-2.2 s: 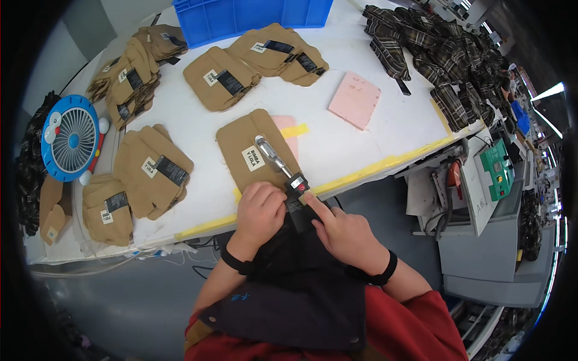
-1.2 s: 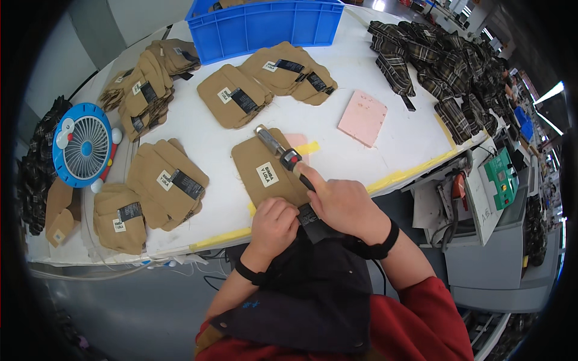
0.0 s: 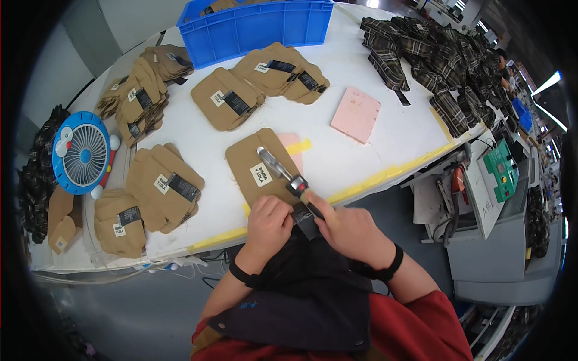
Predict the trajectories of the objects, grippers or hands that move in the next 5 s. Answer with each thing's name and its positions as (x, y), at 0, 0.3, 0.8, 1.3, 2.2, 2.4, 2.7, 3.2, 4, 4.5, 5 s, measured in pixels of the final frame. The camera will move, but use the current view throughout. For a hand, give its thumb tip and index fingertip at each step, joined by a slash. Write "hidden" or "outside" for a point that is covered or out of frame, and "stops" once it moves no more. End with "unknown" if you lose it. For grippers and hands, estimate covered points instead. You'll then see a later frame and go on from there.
handheld mini iron with black handle: (296, 184) (276, 147) (307, 134) (305, 136) (303, 139) (305, 139) (303, 139) (300, 140) (285, 155) (320, 192) (327, 208)
tan fabric panel with labels: (264, 171) (267, 170) (266, 172) (265, 171) (156, 161) stops
tan fabric panel with labels: (223, 97) (223, 97) (223, 97) (223, 97) (221, 94) (224, 93) (222, 94) (276, 169) (274, 171) stops
left hand: (287, 214)/(289, 212) (285, 214)/(288, 212) (270, 182)/(260, 148) (259, 156)/(244, 134) (216, 131)/(221, 117) (218, 128)/(222, 118) (217, 119)/(217, 117) (272, 211)/(273, 204) (302, 204)/(289, 186) (297, 211)/(299, 209) (296, 211)/(298, 208)
right hand: (318, 223)/(311, 192) (298, 182)/(292, 153) (321, 171)/(321, 151) (324, 171)/(322, 152) (321, 176)/(320, 157) (321, 176)/(321, 157) (320, 177)/(320, 157) (321, 178)/(321, 156) (310, 182)/(316, 171) (341, 220)/(351, 208) (347, 236)/(360, 228)

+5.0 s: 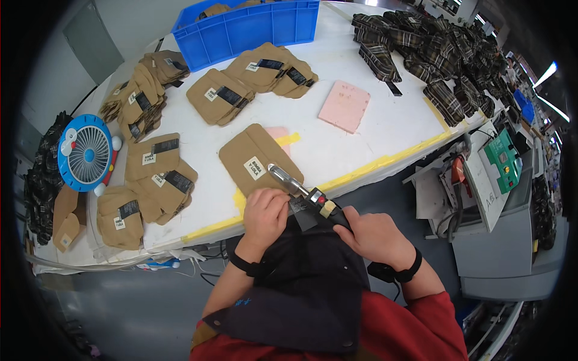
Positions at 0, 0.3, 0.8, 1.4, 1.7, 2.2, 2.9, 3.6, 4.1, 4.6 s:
handheld mini iron with black handle: (315, 198) (293, 171) (290, 167) (297, 180) (269, 145) (303, 185) (273, 143) (268, 146) (305, 192) (273, 141)
left hand: (285, 202)/(287, 198) (286, 201)/(287, 197) (285, 202)/(287, 199) (285, 202)/(286, 201) (285, 201)/(286, 199) (285, 201)/(286, 199) (285, 201)/(285, 199) (285, 201)/(285, 200) (284, 201)/(284, 201) (277, 191)/(270, 182)
right hand: (336, 226)/(350, 218) (316, 200)/(332, 195) (312, 193)/(328, 187) (318, 206)/(336, 202) (290, 171)/(307, 167) (323, 216)/(341, 210) (292, 171)/(310, 167) (289, 175)/(307, 171) (324, 219)/(342, 213) (295, 163)/(307, 164)

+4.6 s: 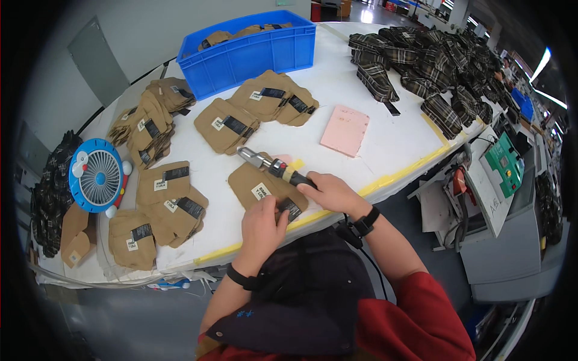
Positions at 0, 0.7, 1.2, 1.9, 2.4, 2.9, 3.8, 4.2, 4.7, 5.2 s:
handheld mini iron with black handle: (277, 168) (306, 153) (305, 152) (308, 154) (307, 155) (304, 153) (313, 153) (316, 153) (313, 153) (325, 151)
tan fabric panel with labels: (266, 189) (268, 190) (165, 186) (161, 191) (165, 195) stops
tan fabric panel with labels: (223, 123) (223, 123) (223, 123) (223, 123) (223, 123) (223, 123) (223, 124) (224, 122) (213, 96) (273, 92)
neat stack of tan fabric panels: (227, 126) (227, 126) (227, 126) (227, 126) (227, 126) (227, 126) (227, 127) (226, 125) (217, 100) (273, 95)
left hand: (283, 215)/(276, 207) (259, 186)/(242, 169) (161, 181)/(154, 178) (188, 177)/(179, 165) (178, 189)/(179, 184) (238, 146)/(230, 133) (220, 122)/(194, 125) (222, 130)/(212, 129) (210, 99)/(208, 95) (263, 99)/(246, 95)
right hand: (298, 189)/(311, 188) (317, 182)/(319, 184) (318, 181)/(318, 184) (319, 183)/(320, 185) (319, 184)/(319, 184) (317, 183)/(317, 184) (320, 183)/(318, 182) (321, 185)/(320, 183) (320, 185)/(319, 182) (325, 182)/(323, 180)

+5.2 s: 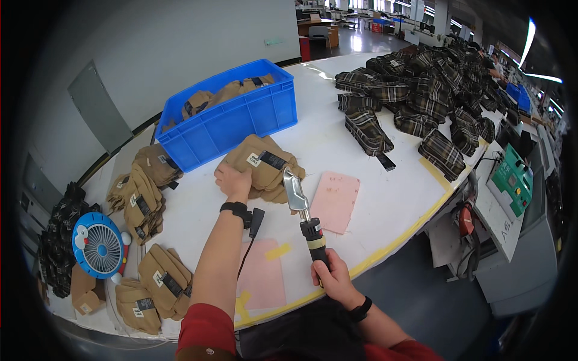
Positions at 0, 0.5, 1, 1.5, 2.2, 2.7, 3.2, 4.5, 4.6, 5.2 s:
handheld mini iron with black handle: (311, 229) (312, 230) (307, 227) (301, 226) (300, 226) (303, 226) (285, 267) (302, 304) (295, 299) (301, 301)
tan fabric panel with labels: (256, 160) (247, 170) (212, 201) (207, 204) (208, 202) (239, 277) (243, 287) stops
neat stack of tan fabric panels: (256, 164) (248, 174) (215, 204) (209, 209) stops
fanned pile of tan fabric panels: (275, 177) (257, 183) (225, 213) (219, 218) stops
left hand: (246, 168)/(229, 165) (289, 191)/(280, 173) (255, 226)/(247, 201) (228, 226)/(217, 212) (222, 214)/(220, 214) (260, 294)/(256, 293) (272, 307)/(261, 299) (277, 307)/(276, 303) stops
right hand: (313, 262)/(312, 259) (315, 263)/(316, 261) (311, 261)/(312, 257) (307, 259)/(308, 256) (307, 259)/(309, 255) (311, 258)/(312, 256) (309, 288)/(312, 273) (317, 322)/(334, 310) (313, 318)/(331, 307) (318, 321)/(337, 314)

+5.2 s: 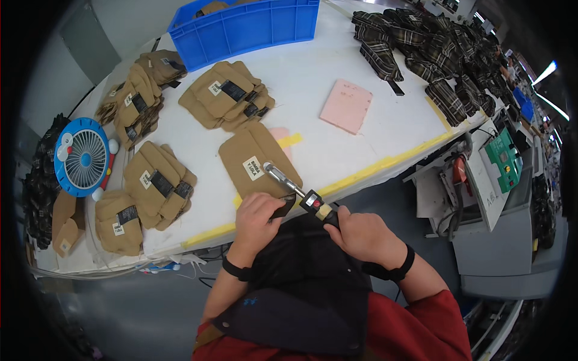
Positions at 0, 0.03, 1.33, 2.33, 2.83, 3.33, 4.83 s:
handheld mini iron with black handle: (311, 201) (309, 197) (279, 148) (300, 191) (274, 153) (289, 180) (289, 156)
right hand: (327, 226)/(346, 221) (325, 221)/(344, 216) (295, 170)/(315, 172) (312, 218)/(330, 212) (286, 182)/(305, 182) (302, 208)/(320, 205) (306, 178)/(315, 176)

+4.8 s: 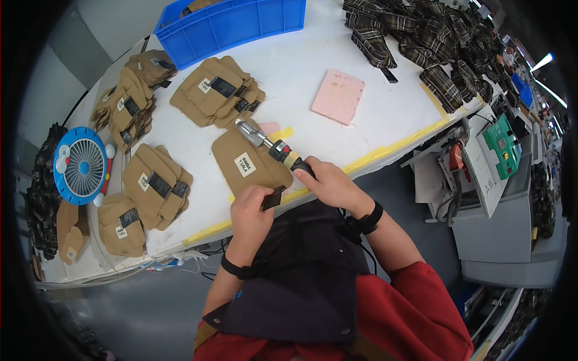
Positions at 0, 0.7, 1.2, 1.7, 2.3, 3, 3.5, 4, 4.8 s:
handheld mini iron with black handle: (279, 151) (308, 194) (270, 149) (271, 144) (291, 167) (296, 146) (295, 144) (300, 138) (291, 144)
tan fabric panel with labels: (250, 163) (253, 163) (252, 162) (254, 162) (252, 164) (162, 172) (156, 173) stops
tan fabric panel with labels: (210, 87) (210, 87) (210, 87) (210, 87) (210, 87) (210, 87) (210, 86) (243, 145) (247, 159)
left hand: (270, 200)/(269, 193) (279, 202)/(278, 195) (276, 201)/(279, 196) (277, 204)/(281, 198) (263, 186)/(254, 173) (159, 169)/(150, 158) (207, 118)/(210, 112) (239, 187)/(239, 184) (273, 189)/(262, 171)
right hand: (297, 171)/(306, 168) (325, 216)/(338, 207) (287, 170)/(305, 166) (287, 165)/(306, 163) (304, 190)/(323, 184) (308, 167)/(315, 176) (308, 166)/(311, 173) (309, 163)/(313, 169) (305, 169)/(308, 171)

